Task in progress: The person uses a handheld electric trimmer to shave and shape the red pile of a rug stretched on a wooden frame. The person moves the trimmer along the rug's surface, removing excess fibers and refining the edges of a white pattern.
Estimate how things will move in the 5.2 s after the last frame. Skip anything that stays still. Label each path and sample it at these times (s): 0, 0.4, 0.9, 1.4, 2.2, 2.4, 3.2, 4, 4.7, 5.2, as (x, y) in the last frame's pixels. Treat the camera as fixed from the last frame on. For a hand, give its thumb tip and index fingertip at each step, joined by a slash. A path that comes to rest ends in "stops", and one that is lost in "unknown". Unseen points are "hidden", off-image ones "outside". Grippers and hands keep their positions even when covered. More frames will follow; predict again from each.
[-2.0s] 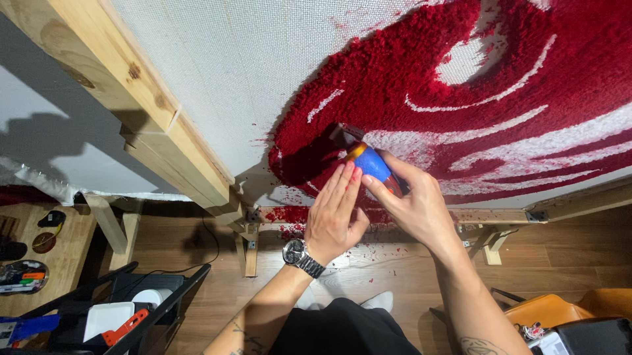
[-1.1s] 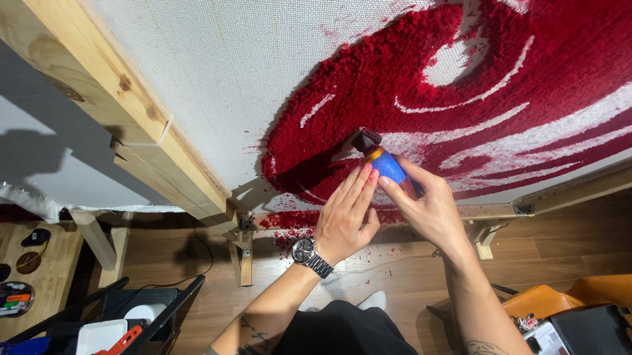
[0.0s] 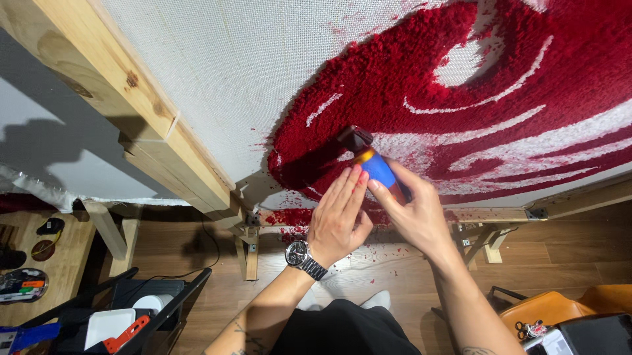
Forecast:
electric trimmer with blue grip: (377, 170) (373, 183) (369, 182) (368, 176) (365, 169) (365, 167) (358, 160) (350, 149) (380, 176) (387, 170)
left hand: (364, 211)/(367, 174) (362, 218)/(372, 187) (353, 214)/(368, 185) (352, 211)/(366, 181) (349, 206)/(363, 175) (347, 204)/(362, 173) (343, 196)/(354, 164) (337, 187)/(347, 152) (372, 221)/(374, 181) (378, 214)/(385, 176)
right hand: (370, 180)/(376, 156) (374, 192)/(369, 174) (368, 187)/(363, 172) (368, 181)/(362, 165) (365, 176)/(362, 158) (364, 175)/(360, 157) (357, 169)/(351, 152) (351, 154)/(345, 137) (379, 183)/(376, 164) (389, 177)/(383, 162)

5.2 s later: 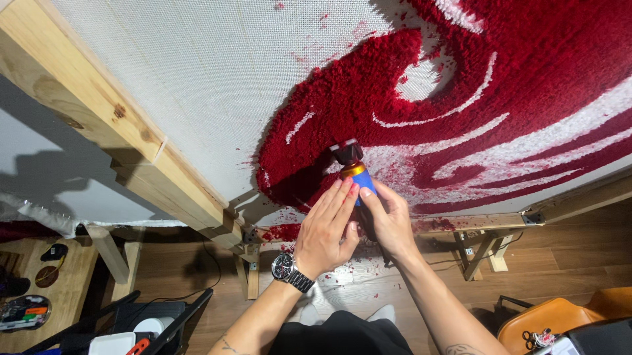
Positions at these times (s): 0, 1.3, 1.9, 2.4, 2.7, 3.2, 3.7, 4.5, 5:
electric trimmer with blue grip: (360, 181) (357, 177) (355, 175) (351, 173) (350, 172) (347, 169) (343, 166) (335, 157) (328, 153)
left hand: (354, 224)/(358, 187) (352, 219)/(355, 182) (349, 216)/(351, 178) (347, 214)/(348, 176) (345, 213)/(347, 175) (342, 210)/(343, 171) (339, 210)/(339, 168) (332, 204)/(330, 160) (326, 202)/(321, 156)
right hand: (363, 188)/(358, 174) (360, 182)/(353, 169) (356, 178)/(350, 164) (353, 179)/(348, 164) (351, 178)/(347, 163) (348, 175)/(343, 160) (344, 172)/(339, 155) (336, 164)/(332, 145) (328, 162)/(325, 141)

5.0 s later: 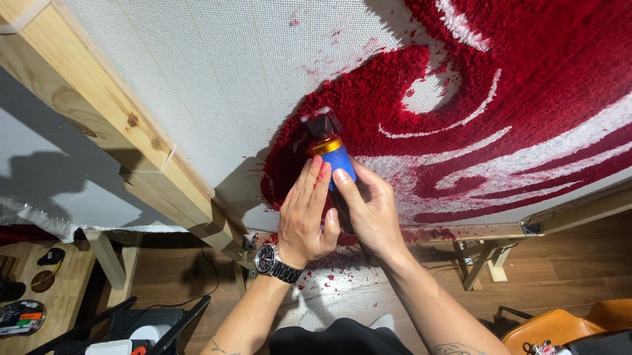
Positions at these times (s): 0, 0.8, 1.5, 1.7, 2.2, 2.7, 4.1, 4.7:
electric trimmer with blue grip: (337, 164) (370, 183) (378, 176) (377, 171) (369, 164) (365, 160) (394, 178) (391, 170)
left hand: (334, 211)/(329, 166) (362, 236)/(364, 187) (370, 226)/(373, 178) (369, 223)/(371, 175) (361, 217)/(363, 167) (357, 214)/(357, 163) (386, 229)/(391, 182) (384, 222)/(388, 174)
right hand: (337, 172)/(334, 152) (372, 190)/(368, 172) (379, 179)/(372, 165) (378, 175)/(370, 160) (370, 169)/(364, 152) (366, 165)/(361, 145) (398, 184)/(388, 170) (394, 175)/(383, 161)

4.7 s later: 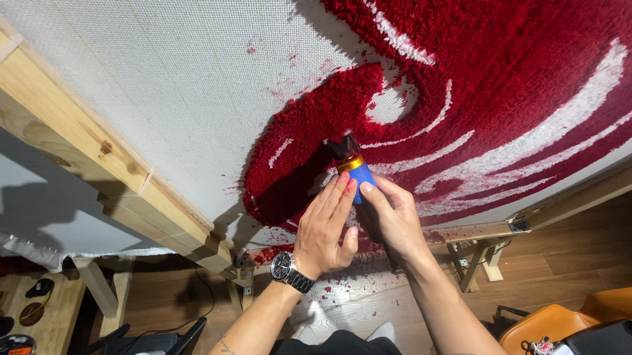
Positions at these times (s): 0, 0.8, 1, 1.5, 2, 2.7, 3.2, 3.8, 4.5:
electric trimmer with blue grip: (359, 178) (351, 167) (349, 164) (367, 184) (366, 177) (365, 181) (363, 175) (362, 168) (359, 161)
left hand: (356, 228)/(356, 182) (347, 220)/(345, 171) (345, 220)/(344, 168) (364, 235)/(366, 190) (361, 227)/(362, 180) (361, 230)/(362, 184) (359, 225)/(360, 177) (358, 220)/(359, 170) (356, 214)/(355, 162)
right hand: (361, 183)/(352, 170) (354, 171)/(346, 158) (353, 169)/(343, 154) (367, 190)/(357, 185) (370, 182)/(357, 173) (369, 184)/(356, 178) (367, 178)/(355, 172) (365, 174)/(353, 165) (364, 166)/(351, 156)

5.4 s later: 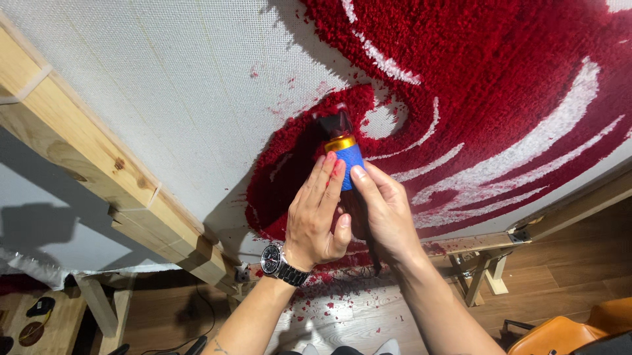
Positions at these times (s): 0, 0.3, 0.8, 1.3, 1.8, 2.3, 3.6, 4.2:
electric trimmer with blue grip: (349, 163) (386, 180) (427, 146) (423, 143) (419, 140) (413, 138) (426, 129) (414, 128)
left hand: (347, 217)/(343, 163) (373, 246)/(371, 194) (423, 221)/(421, 160) (422, 217)/(417, 158) (418, 213)/(413, 155) (411, 212)/(405, 153) (428, 210)/(419, 147) (419, 206)/(405, 146)
right hand: (355, 173)/(343, 160) (381, 212)/(389, 160) (426, 171)/(427, 129) (420, 167)/(417, 137) (415, 163)/(412, 144) (411, 163)/(414, 125) (434, 165)/(437, 103) (416, 161)/(417, 108)

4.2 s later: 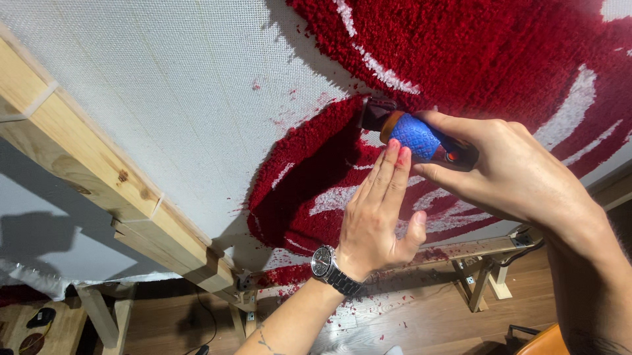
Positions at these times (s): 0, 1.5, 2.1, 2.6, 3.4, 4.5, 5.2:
electric trimmer with blue grip: (415, 136) (378, 197) (368, 194) (369, 186) (371, 173) (360, 189) (358, 181)
left hand: (421, 213)/(407, 154) (380, 254)/(377, 204) (374, 249)/(369, 196) (372, 241)/(370, 189) (372, 231)/(370, 175) (360, 242)/(358, 190) (357, 237)/(354, 181)
right hand: (418, 168)/(417, 116) (372, 219)/(369, 194) (361, 214)/(364, 184) (360, 206)/(363, 176) (363, 194)/(365, 166) (352, 208)/(356, 180) (345, 200)/(352, 172)

